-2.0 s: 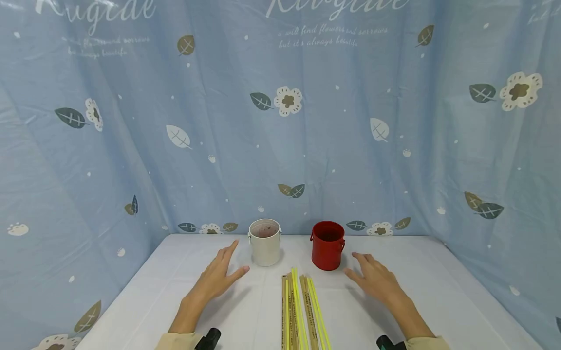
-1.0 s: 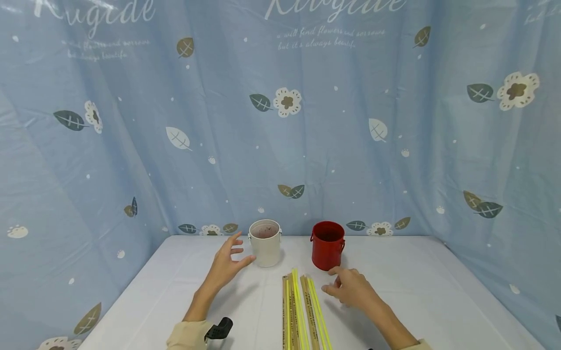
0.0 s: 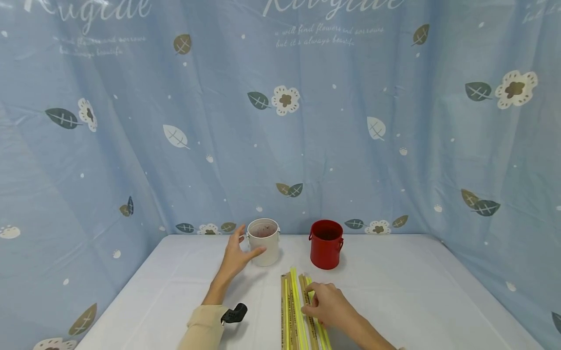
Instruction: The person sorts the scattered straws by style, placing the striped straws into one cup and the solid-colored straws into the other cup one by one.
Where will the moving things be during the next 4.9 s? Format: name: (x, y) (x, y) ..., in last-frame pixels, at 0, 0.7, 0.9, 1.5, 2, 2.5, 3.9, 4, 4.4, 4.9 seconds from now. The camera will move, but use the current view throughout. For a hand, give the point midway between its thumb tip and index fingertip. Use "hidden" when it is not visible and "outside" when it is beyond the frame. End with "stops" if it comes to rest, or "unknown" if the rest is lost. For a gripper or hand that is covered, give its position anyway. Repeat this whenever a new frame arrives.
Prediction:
brown paper-wrapped straw: (308, 311) (308, 313) (309, 313) (309, 313) (311, 313) (313, 302) (306, 254) (305, 252) (301, 237) (290, 220)
right hand: (301, 307) (303, 309) (303, 310) (304, 310) (305, 310) (311, 295) (305, 243) (304, 241) (300, 228) (288, 210)

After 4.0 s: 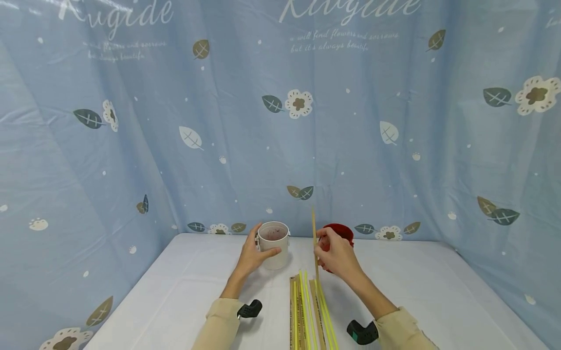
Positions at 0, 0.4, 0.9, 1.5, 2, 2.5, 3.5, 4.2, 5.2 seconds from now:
brown paper-wrapped straw: (316, 255) (312, 239) (301, 222) (291, 201) (287, 198) (283, 208) (279, 219) stops
right hand: (315, 244) (310, 231) (299, 212) (289, 194) (286, 194) (281, 208) (277, 219) (285, 220) (296, 258)

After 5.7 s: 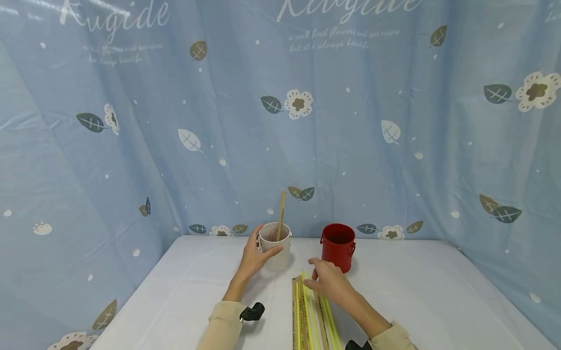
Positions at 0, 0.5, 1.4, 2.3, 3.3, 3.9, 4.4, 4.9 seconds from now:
brown paper-wrapped straw: (320, 318) (320, 318) (321, 320) (320, 320) (319, 318) (320, 307) (320, 299) (324, 285)
right hand: (304, 277) (308, 291) (312, 308) (310, 303) (309, 301) (309, 290) (311, 277) (318, 262)

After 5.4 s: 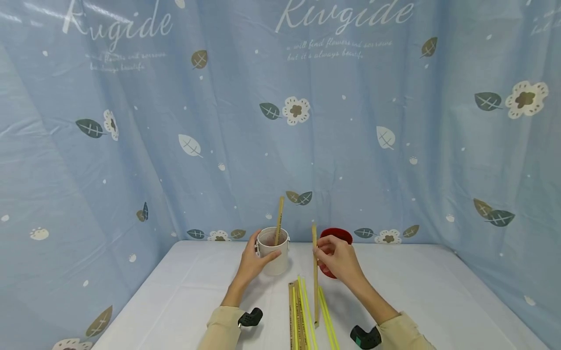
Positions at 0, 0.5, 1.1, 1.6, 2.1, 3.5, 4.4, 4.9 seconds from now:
brown paper-wrapped straw: (316, 273) (310, 258) (302, 233) (298, 209) (293, 204) (284, 221) (282, 225) (285, 226)
right hand: (313, 251) (311, 237) (303, 216) (300, 197) (295, 191) (283, 213) (282, 220) (286, 220)

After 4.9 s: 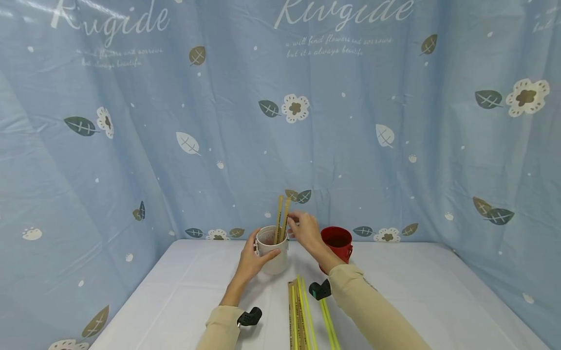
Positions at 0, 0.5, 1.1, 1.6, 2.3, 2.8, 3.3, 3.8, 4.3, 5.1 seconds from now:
brown paper-wrapped straw: (290, 318) (290, 318) (290, 318) (290, 318) (290, 318) (292, 320) (293, 320) (294, 320) (295, 317) (299, 286)
right hand: (285, 219) (290, 227) (293, 253) (293, 278) (282, 305) (284, 313) (286, 314) (285, 317) (286, 311) (291, 263)

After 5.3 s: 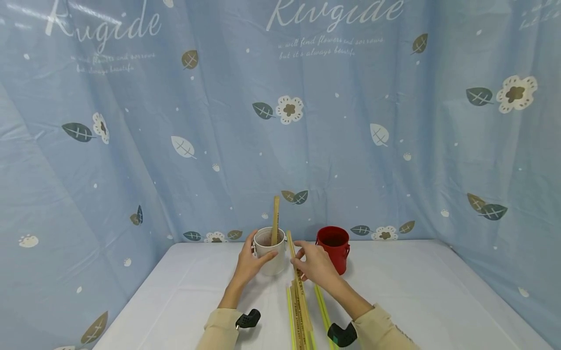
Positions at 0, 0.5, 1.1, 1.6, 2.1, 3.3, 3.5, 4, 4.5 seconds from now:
brown paper-wrapped straw: (296, 276) (297, 250) (288, 224) (283, 202) (282, 203) (281, 216) (281, 219) (280, 223) (279, 224)
right hand: (290, 253) (290, 232) (285, 207) (280, 188) (281, 189) (280, 209) (280, 212) (279, 217) (278, 220)

